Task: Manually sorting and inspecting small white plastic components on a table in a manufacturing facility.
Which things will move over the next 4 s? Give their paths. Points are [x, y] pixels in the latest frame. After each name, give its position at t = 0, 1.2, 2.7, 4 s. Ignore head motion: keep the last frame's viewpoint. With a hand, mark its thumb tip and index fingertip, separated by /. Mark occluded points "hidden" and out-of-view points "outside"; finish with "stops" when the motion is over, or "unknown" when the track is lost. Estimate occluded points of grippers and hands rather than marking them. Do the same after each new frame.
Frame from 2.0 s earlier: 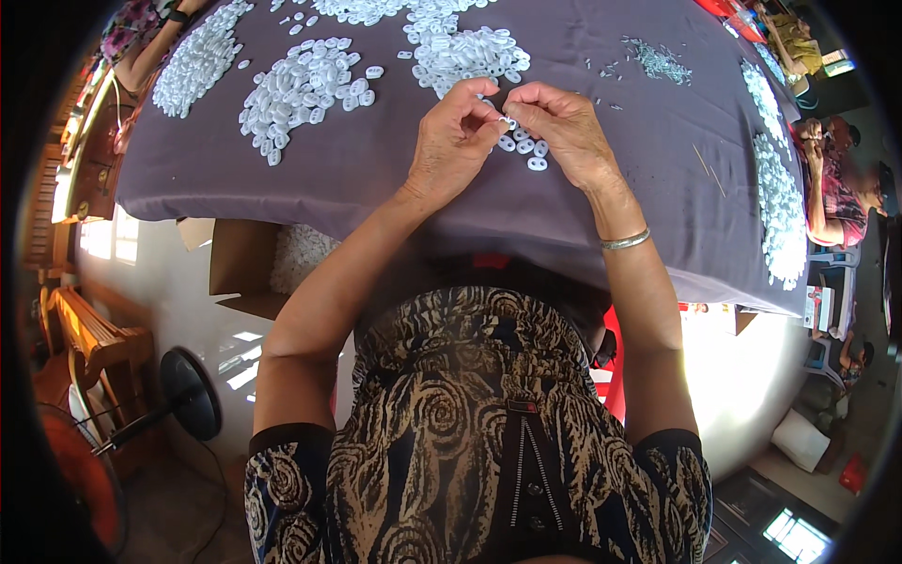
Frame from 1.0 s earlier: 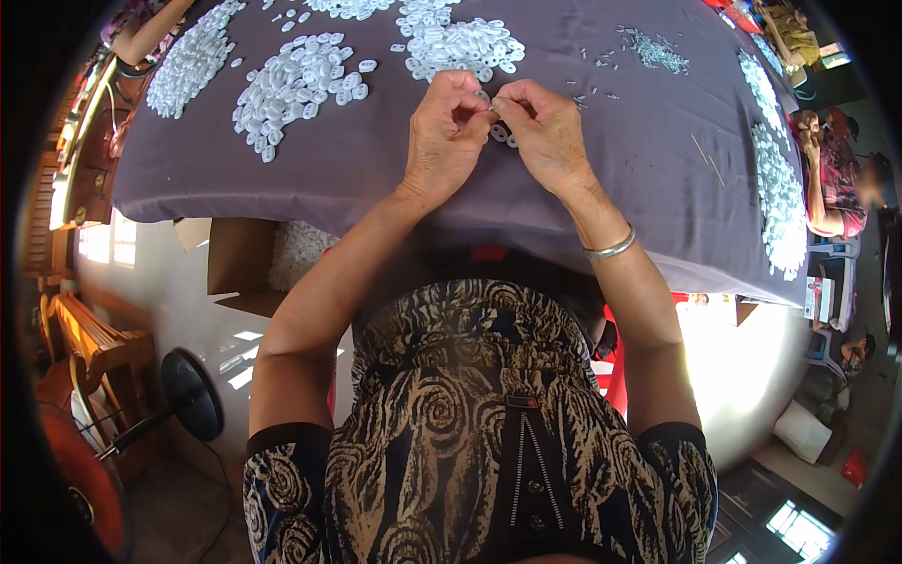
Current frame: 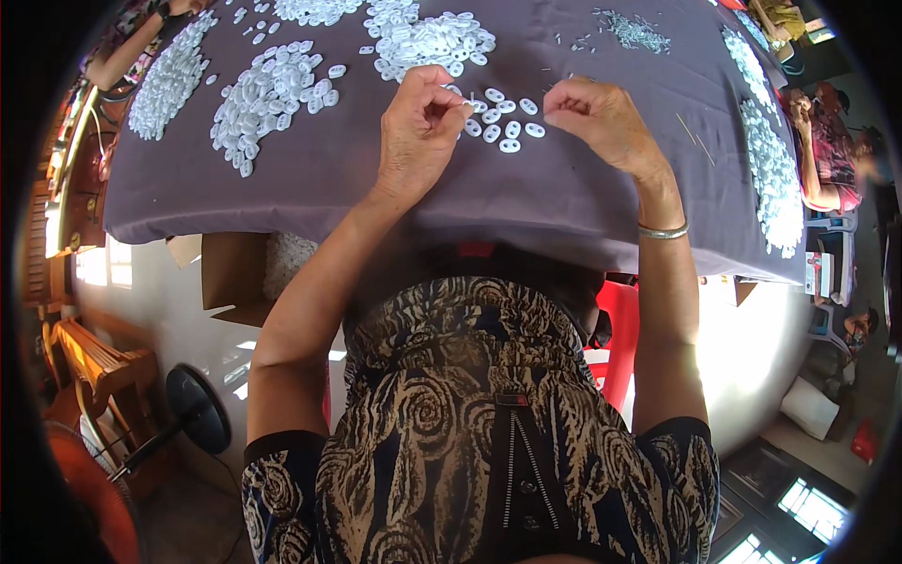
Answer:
white plastic base piece: [468, 103] [500, 135] [506, 137] hidden
white oval two-hole plastic cover: [528, 106] [512, 112] [509, 128] hidden
left hand: [467, 109]/[448, 83] [501, 139]/[497, 102] [504, 138]/[496, 108] [506, 153]/[528, 124]
right hand: [551, 110]/[553, 110] [522, 108]/[510, 104] [509, 147]/[503, 116] [491, 169]/[518, 164]

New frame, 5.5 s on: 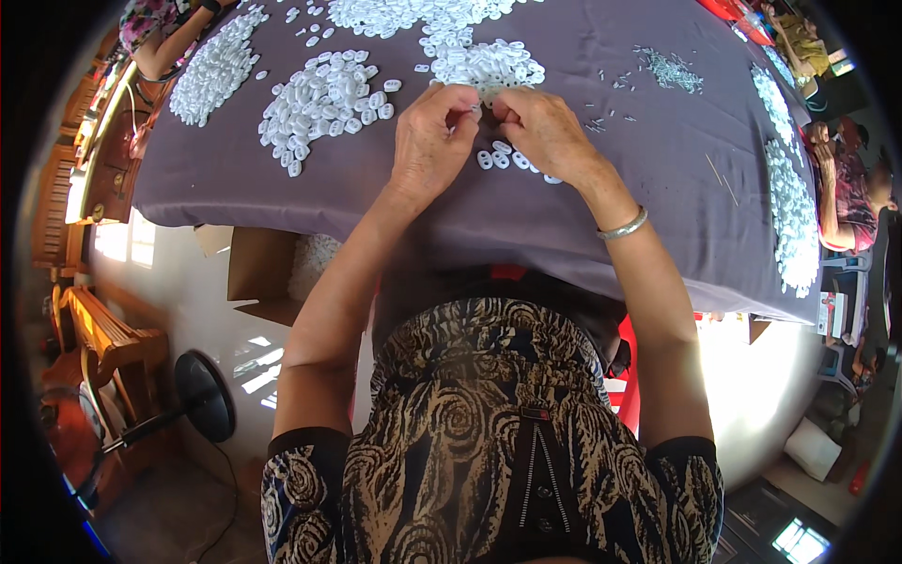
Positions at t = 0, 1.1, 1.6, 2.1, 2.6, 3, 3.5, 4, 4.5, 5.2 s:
white plastic base piece: [478, 110] [519, 125] [515, 136] [509, 129] [518, 140] [525, 145] [520, 143] [520, 144] [529, 144] [533, 144]
white oval two-hole plastic cover: hidden hidden hidden [569, 139] [564, 134] [575, 148] [589, 167] stops
left hand: [472, 116]/[472, 101] [512, 122]/[509, 106] [509, 140]/[512, 113] [508, 134]/[508, 104] [520, 143]/[519, 111] [525, 148]/[526, 118] [520, 149]/[521, 119] [520, 148]/[523, 119] [530, 148]/[528, 116] [528, 148]/[524, 112]
right hand: [505, 125]/[507, 116] [527, 129]/[519, 132] [526, 138]/[525, 142] [610, 124]/[613, 127] [568, 136]/[578, 132] [562, 133]/[566, 134] [610, 139]/[615, 142] [586, 126]/[592, 124] [568, 111]/[564, 116] [535, 125]/[531, 131]

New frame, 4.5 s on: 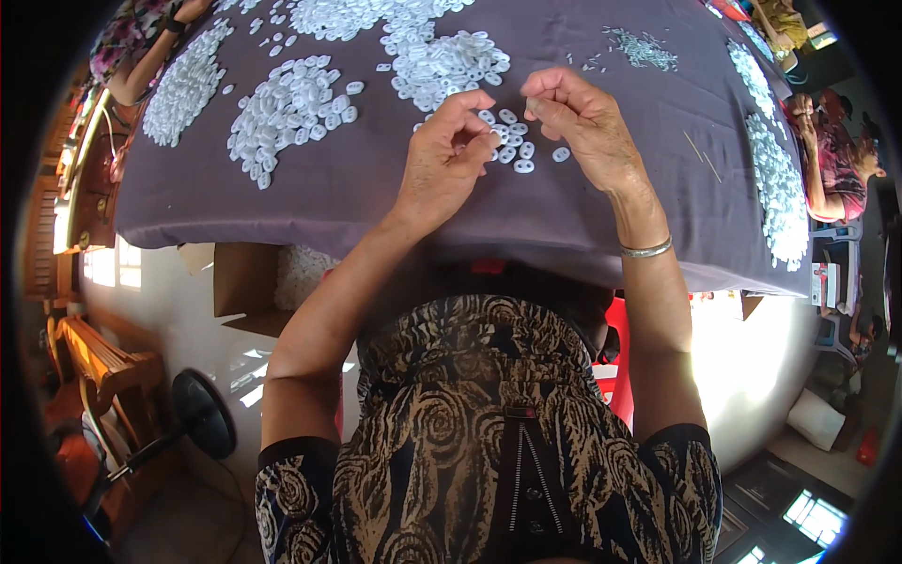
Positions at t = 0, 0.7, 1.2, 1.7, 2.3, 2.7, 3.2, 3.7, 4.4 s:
white plastic base piece: [495, 135] [499, 135] [499, 135] [490, 133] [476, 122] [476, 120] [494, 134] stops
white oval two-hole plastic cover: [561, 154] [561, 154] [561, 154] [561, 154] [561, 154] [558, 152] [520, 111] [505, 117] [495, 128]
left hand: [496, 139]/[492, 107] [495, 139]/[488, 103] [496, 140]/[490, 103] [489, 134]/[479, 105] [475, 127]/[464, 98] [478, 123]/[465, 96] [495, 139]/[486, 109] stops
right hand: [533, 98]/[528, 103] [499, 115]/[496, 122] [498, 116]/[495, 124] [490, 117]/[492, 129] [550, 136]/[556, 137] [564, 156]/[572, 146] [527, 116]/[525, 114] [517, 113]/[509, 114] [505, 126]/[504, 126]

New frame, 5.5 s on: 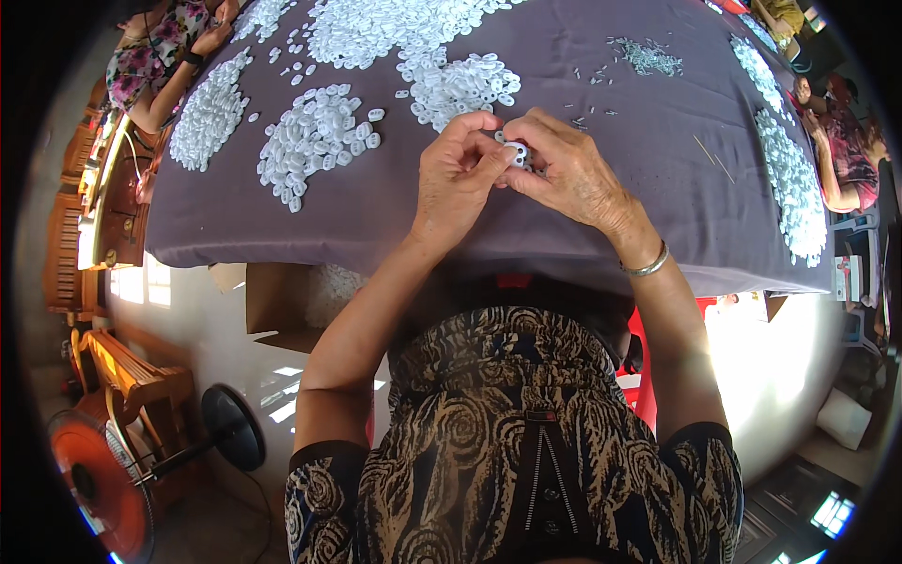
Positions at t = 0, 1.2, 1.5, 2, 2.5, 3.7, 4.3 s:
left hand: [510, 150]/[503, 127] [366, 121]/[367, 104] [436, 124]/[433, 110] [388, 97]/[413, 133] [389, 102]/[410, 130] [434, 119]/[432, 123] [433, 120]/[427, 118]
right hand: [510, 168]/[512, 140] [605, 111]/[610, 114] [584, 129]/[586, 127] [524, 128]/[522, 119] [502, 82]/[505, 74] [490, 93]/[489, 82] [526, 101]/[524, 100]

